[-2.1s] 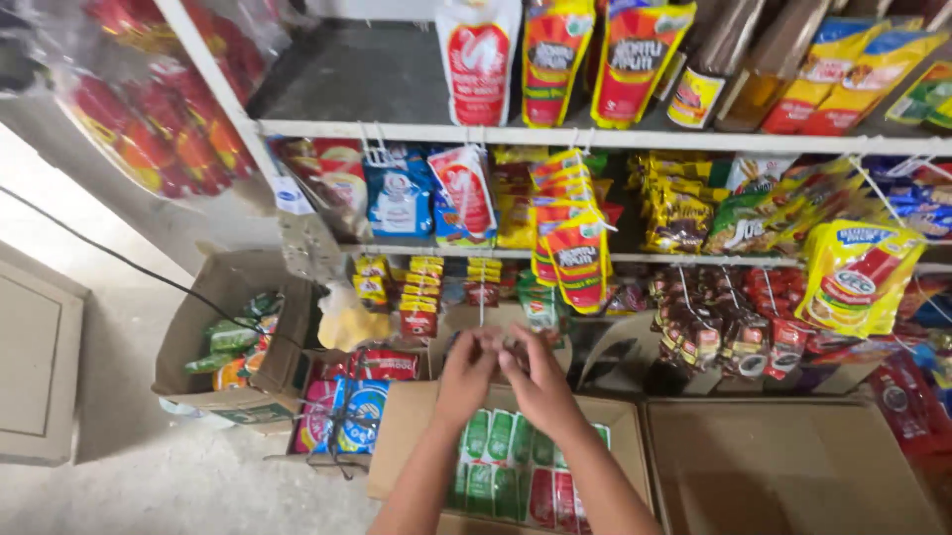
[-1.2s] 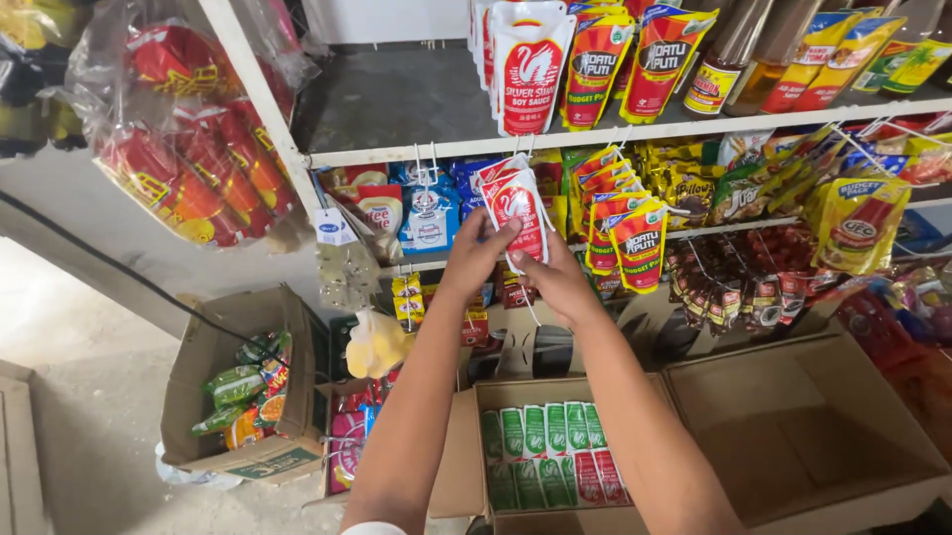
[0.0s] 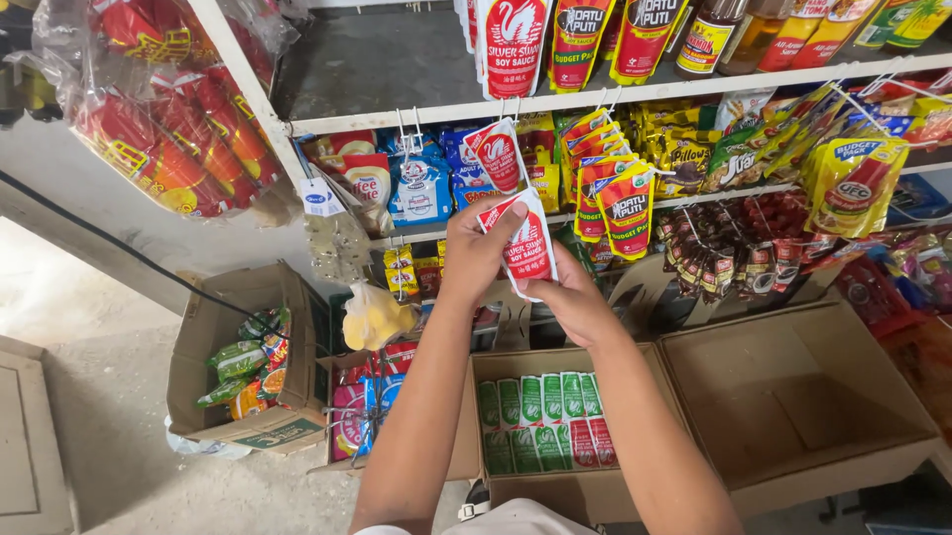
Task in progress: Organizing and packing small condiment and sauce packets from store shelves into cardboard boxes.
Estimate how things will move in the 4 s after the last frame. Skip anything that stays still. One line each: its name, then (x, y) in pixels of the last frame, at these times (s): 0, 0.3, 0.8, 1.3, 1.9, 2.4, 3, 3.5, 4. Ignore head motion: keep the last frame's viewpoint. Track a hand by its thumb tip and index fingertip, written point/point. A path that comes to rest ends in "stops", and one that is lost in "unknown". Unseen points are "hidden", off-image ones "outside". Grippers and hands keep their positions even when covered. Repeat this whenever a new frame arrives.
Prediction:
red and white Silver Swan soy sauce sachet: (522, 242) (519, 247) (527, 260) (556, 326) (610, 391) (578, 438) (585, 443) (576, 428) (576, 428)
left hand: (521, 209)/(524, 207) (517, 211)/(520, 209) (524, 224)/(524, 224) (521, 312)/(520, 297) (601, 399)/(597, 397) (570, 467)/(564, 464) (575, 429)/(578, 415) (573, 402)/(573, 386) (501, 210)/(479, 194)
right hand: (519, 282)/(518, 249) (516, 287)/(516, 254) (522, 301)/(523, 264) (577, 341)/(578, 317) (623, 383)/(628, 370) (591, 419)/(584, 402) (602, 432)/(587, 411) (572, 399)/(569, 397) (521, 231)/(547, 192)

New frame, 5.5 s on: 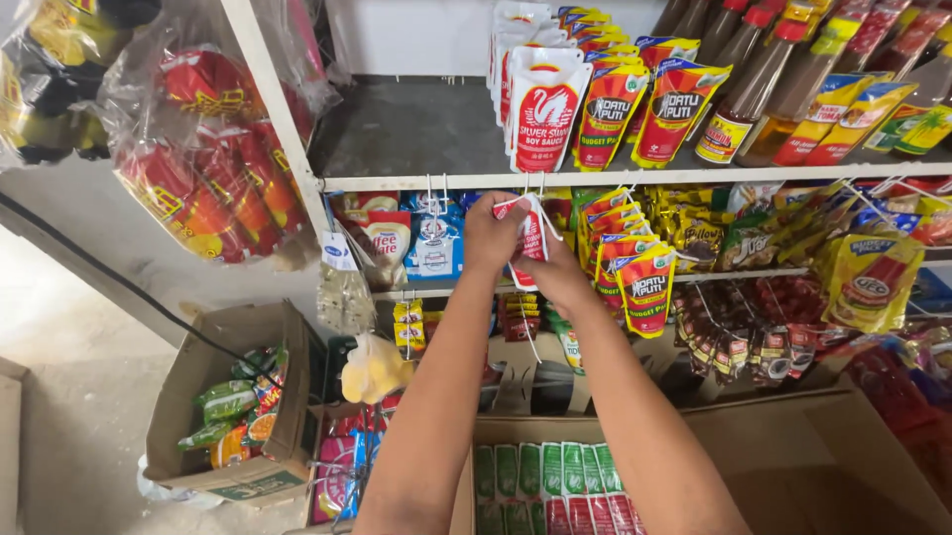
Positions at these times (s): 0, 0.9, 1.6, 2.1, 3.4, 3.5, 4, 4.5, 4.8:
red and white Silver Swan soy sauce sachet: (527, 241) (530, 246) (539, 313) (549, 423) outside outside (528, 511) stops
yellow and red Datu Puti sachet: (646, 293) (646, 293) (646, 293) (646, 293) (646, 293) (646, 293) (646, 293) (646, 293) (625, 279)
left hand: (526, 200)/(519, 203) (536, 201)/(527, 206) (558, 256)/(555, 250) (530, 399)/(537, 388) outside outside (539, 462)/(534, 459) (615, 274)/(598, 259) (633, 259)/(617, 254)
right hand: (512, 256)/(517, 221) (524, 243)/(532, 213) (533, 305)/(532, 273) (572, 426)/(564, 408) (569, 510)/(557, 504) (561, 516)/(551, 510) (537, 452)/(532, 447) (638, 286)/(678, 261) (627, 284)/(634, 274)

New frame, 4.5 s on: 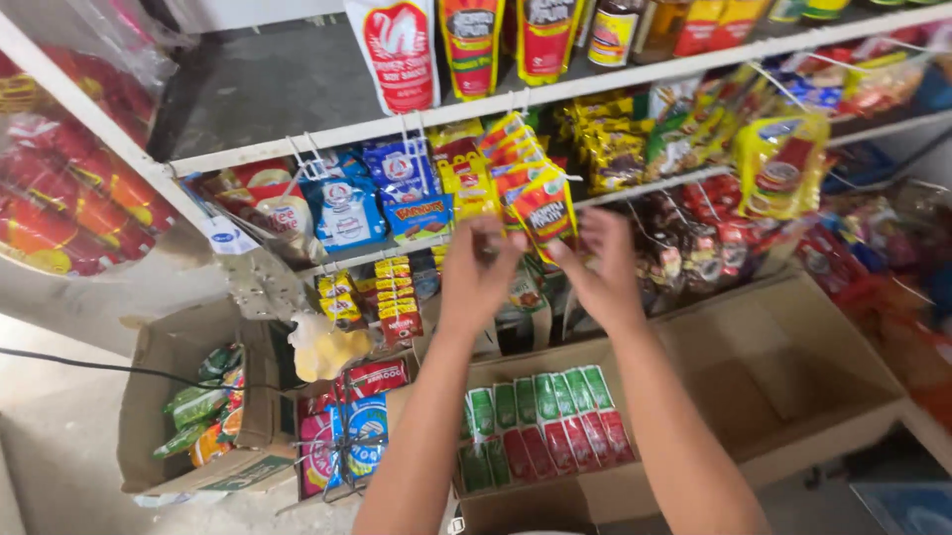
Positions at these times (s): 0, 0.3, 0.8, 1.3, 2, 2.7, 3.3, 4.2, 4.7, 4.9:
yellow and red Datu Puti sachet: (544, 213) (541, 241) (579, 240) (539, 354) (505, 432) (506, 464) (482, 467) stops
yellow and red Datu Puti sachet: hidden hidden hidden (508, 228) hidden hidden hidden (506, 237) (520, 257) (521, 300)
left hand: (523, 242)/(504, 231) (539, 222)/(525, 220) (570, 217)/(558, 202) (503, 359)/(504, 369) (506, 450)/(499, 445) (492, 465)/(495, 446) (508, 447)/(501, 434) (502, 234)/(498, 228) (510, 231)/(514, 233) (520, 274)/(514, 251)
right hand: (553, 246)/(588, 212) (542, 247)/(548, 234) (575, 243)/(578, 228) (561, 367)/(561, 352) (516, 422)/(516, 411) (535, 468)/(518, 445) (518, 442)/(524, 426) (501, 268)/(524, 222) (502, 279)/(514, 233) (513, 336)/(505, 277)

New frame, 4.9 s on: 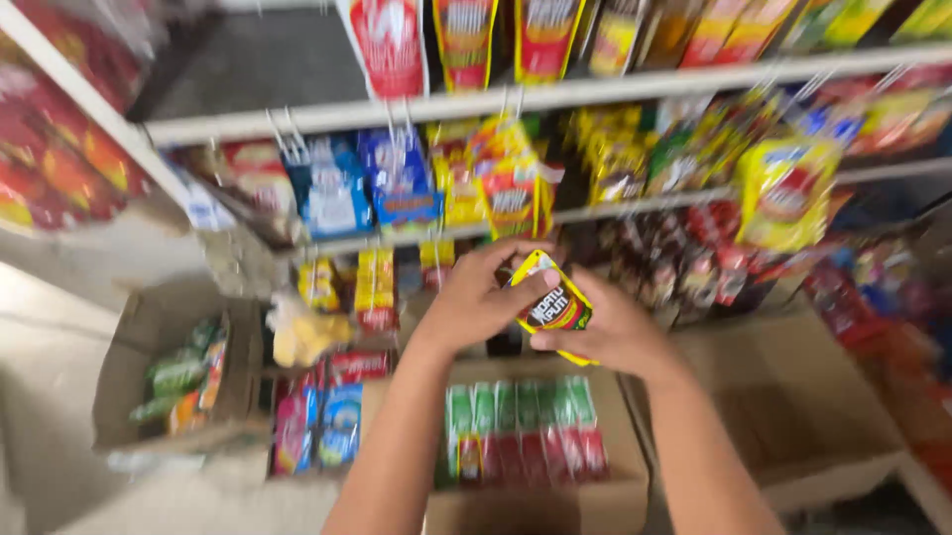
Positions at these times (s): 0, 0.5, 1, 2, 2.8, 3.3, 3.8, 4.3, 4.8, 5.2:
yellow and red Datu Puti sachet: (553, 306) (507, 442) (473, 473) (487, 444) (455, 475) stops
yellow and red Datu Puti sachet: (513, 201) hidden hidden hidden (518, 210) (529, 252) (546, 262) (565, 271) (529, 398) (533, 456)
left hand: (553, 278)/(548, 253) (486, 444)/(479, 433) (473, 488)/(471, 488) (491, 453)/(484, 444) (517, 215)/(490, 173) (505, 211)/(499, 205) (526, 211)/(514, 211) (560, 238)/(556, 229) (519, 382)/(512, 377) (481, 435)/(483, 432)
right hand: (536, 343)/(534, 279) (517, 426)/(522, 417) (492, 456)/(474, 449) (496, 453)/(492, 427) (509, 250)/(535, 223) (525, 274)/(533, 258) (547, 286)/(553, 259) (565, 300)/(573, 274) (540, 421)/(530, 396) (542, 480)/(537, 458)

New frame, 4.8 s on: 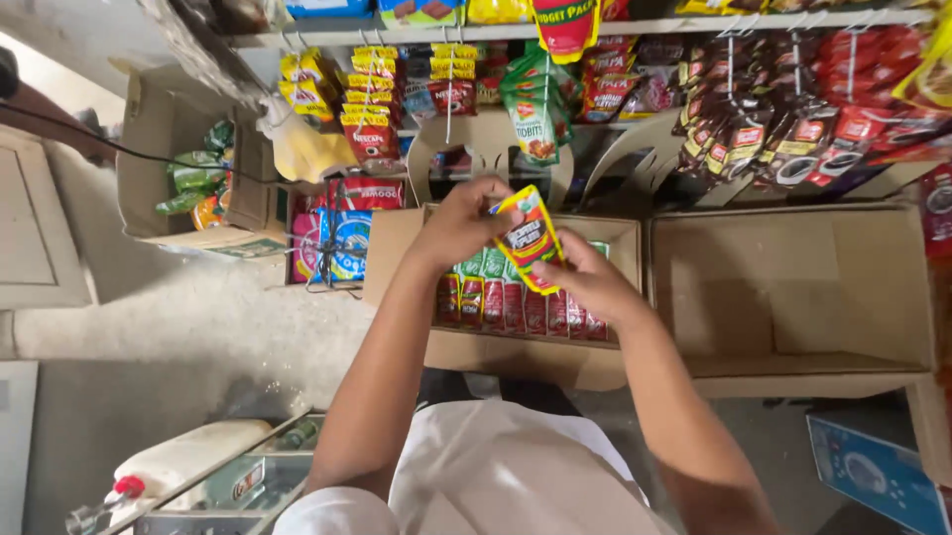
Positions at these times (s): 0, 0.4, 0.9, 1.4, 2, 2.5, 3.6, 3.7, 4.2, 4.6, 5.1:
yellow and red Datu Puti sachet: (530, 241) (523, 289) (491, 274) (472, 260) (467, 247) (467, 252) (454, 243) stops
yellow and red Datu Puti sachet: hidden hidden hidden hidden hidden hidden (609, 54) (609, 54) (567, 6) (564, 43) (568, 70)
left hand: (522, 220)/(515, 213) (477, 265)/(480, 263) (493, 289)/(487, 290) (486, 273)/(466, 262) (489, 293)/(476, 281) (494, 312)/(484, 300) (489, 286)/(493, 280) (488, 278)/(493, 269) (538, 52)/(529, 43) (551, 78)/(545, 75) (564, 25)/(581, 13)
right hand: (537, 266)/(533, 237) (530, 317)/(531, 295) (498, 301)/(499, 288) (500, 277)/(490, 285) (482, 284)/(473, 272) (474, 290)/(476, 282) (484, 265)/(486, 256) (487, 257)/(484, 253) (572, 40)/(606, 16) (561, 60)/(567, 60) (577, 81)/(573, 81)

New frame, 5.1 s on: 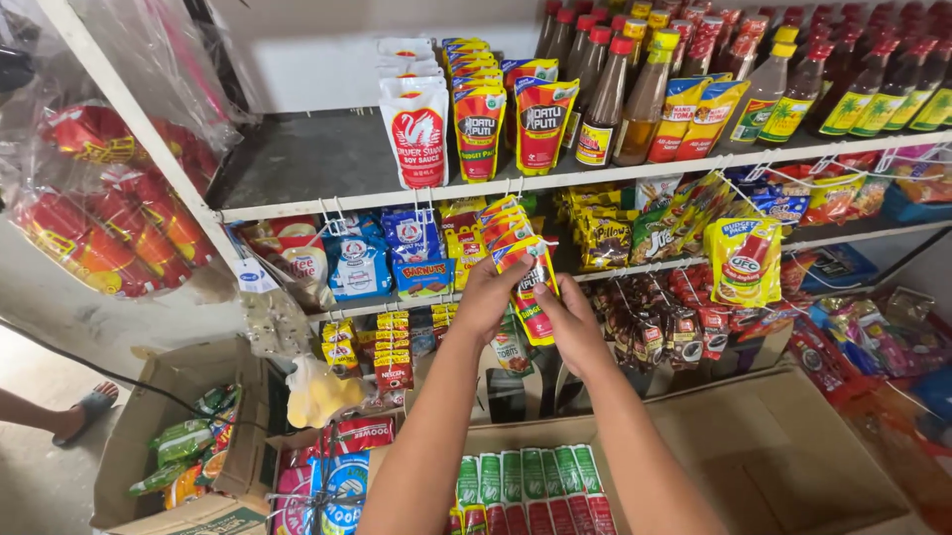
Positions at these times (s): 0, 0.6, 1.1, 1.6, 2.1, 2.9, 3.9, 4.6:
yellow and red Datu Puti sachet: (531, 288) (549, 299) (546, 327) (531, 385) (529, 419) (520, 521) (500, 508) (498, 500)
left hand: (528, 259)/(534, 254) (548, 266)/(554, 264) (539, 295)/(545, 294) (526, 330)/(525, 328) (518, 408)/(520, 401) (516, 533)/(501, 518) (491, 518)/(495, 509) (501, 517)/(502, 485)
right hand: (540, 287)/(537, 289) (555, 299)/(546, 286) (547, 334)/(541, 318) (532, 387)/(525, 380) (539, 412)/(530, 406) outside/(521, 529) (511, 522)/(509, 504) (507, 532)/(503, 516)

